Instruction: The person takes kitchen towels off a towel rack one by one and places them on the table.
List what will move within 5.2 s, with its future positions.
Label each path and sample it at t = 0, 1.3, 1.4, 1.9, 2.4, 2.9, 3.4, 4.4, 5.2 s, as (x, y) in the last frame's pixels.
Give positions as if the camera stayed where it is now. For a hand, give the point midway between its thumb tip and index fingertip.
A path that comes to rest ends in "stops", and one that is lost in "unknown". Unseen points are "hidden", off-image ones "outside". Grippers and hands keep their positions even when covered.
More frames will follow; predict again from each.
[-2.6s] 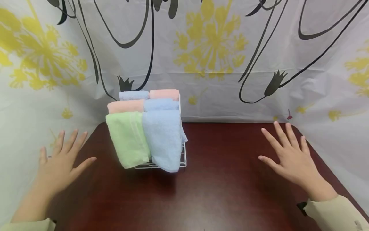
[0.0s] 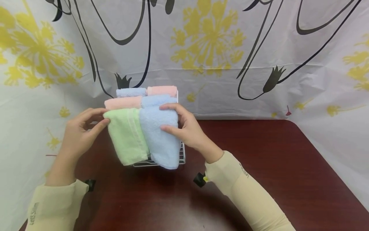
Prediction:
light blue towel: (160, 135) (159, 123) (160, 122) (163, 113) (168, 103) (181, 90) (201, 85) (219, 103) (206, 133)
right hand: (164, 118) (167, 107) (168, 105) (173, 99) (182, 93) (201, 84) (224, 81) (239, 94) (212, 120)

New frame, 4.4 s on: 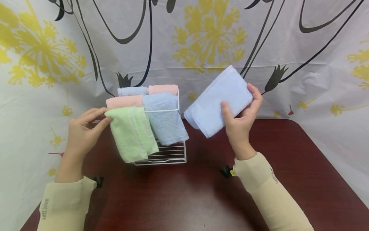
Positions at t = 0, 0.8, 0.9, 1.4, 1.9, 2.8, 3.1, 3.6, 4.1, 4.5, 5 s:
light blue towel: (219, 103) (206, 132) (205, 135) (204, 137) (203, 138) (204, 139) stops
right hand: (240, 93) (213, 119) (210, 121) (208, 122) (207, 123) (208, 126) (211, 125) (219, 123) (211, 123) (188, 123) (161, 125)

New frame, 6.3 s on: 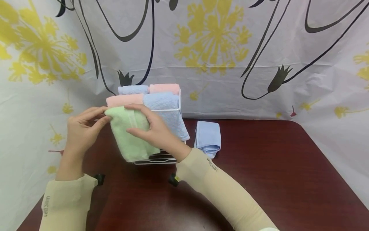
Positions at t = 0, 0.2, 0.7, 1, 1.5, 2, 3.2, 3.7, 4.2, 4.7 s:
light green towel: (131, 133) (131, 133) (133, 133) (139, 134) (150, 134) (161, 132) (163, 106) (168, 100) (178, 95) (190, 92)
right hand: (130, 118) (129, 118) (134, 118) (140, 119) (154, 117) (166, 115) (176, 96) (185, 92) (201, 89) (215, 87)

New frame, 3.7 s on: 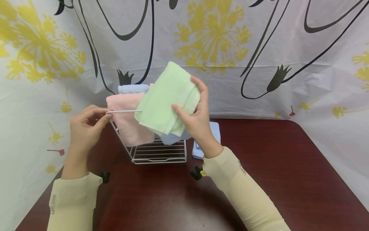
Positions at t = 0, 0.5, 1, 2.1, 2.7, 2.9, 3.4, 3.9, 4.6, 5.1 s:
light green towel: (168, 99) (179, 94) (192, 90) (226, 97) (237, 118) (242, 124) (242, 137) (237, 139) (234, 141) (234, 142)
right hand: (186, 91) (201, 88) (215, 86) (245, 93) (251, 110) (255, 114) (248, 122) (239, 124) (234, 127) (235, 128)

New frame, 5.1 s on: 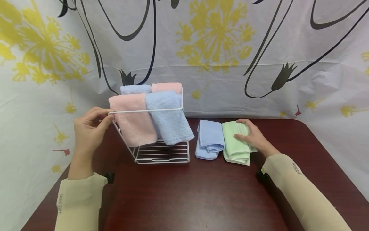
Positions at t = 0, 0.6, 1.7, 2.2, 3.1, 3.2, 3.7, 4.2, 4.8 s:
light green towel: (238, 142) (238, 142) (247, 134) stops
right hand: (238, 128) (244, 128) (238, 119) (212, 106) (175, 90) (171, 92) (166, 98) (170, 97) (170, 92)

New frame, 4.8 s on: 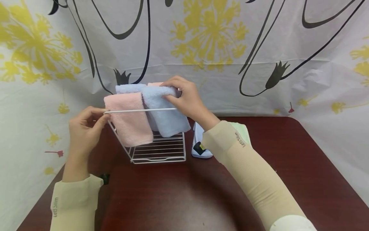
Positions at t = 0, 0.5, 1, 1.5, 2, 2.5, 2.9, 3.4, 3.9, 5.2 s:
light blue towel: (165, 111) (165, 106) (165, 102) (166, 95) (169, 88) (182, 78) (191, 76) (208, 76) (227, 92) (282, 145)
right hand: (165, 91) (166, 87) (170, 83) (177, 76) (190, 73) (210, 70) (221, 71) (237, 71) (250, 80) (295, 127)

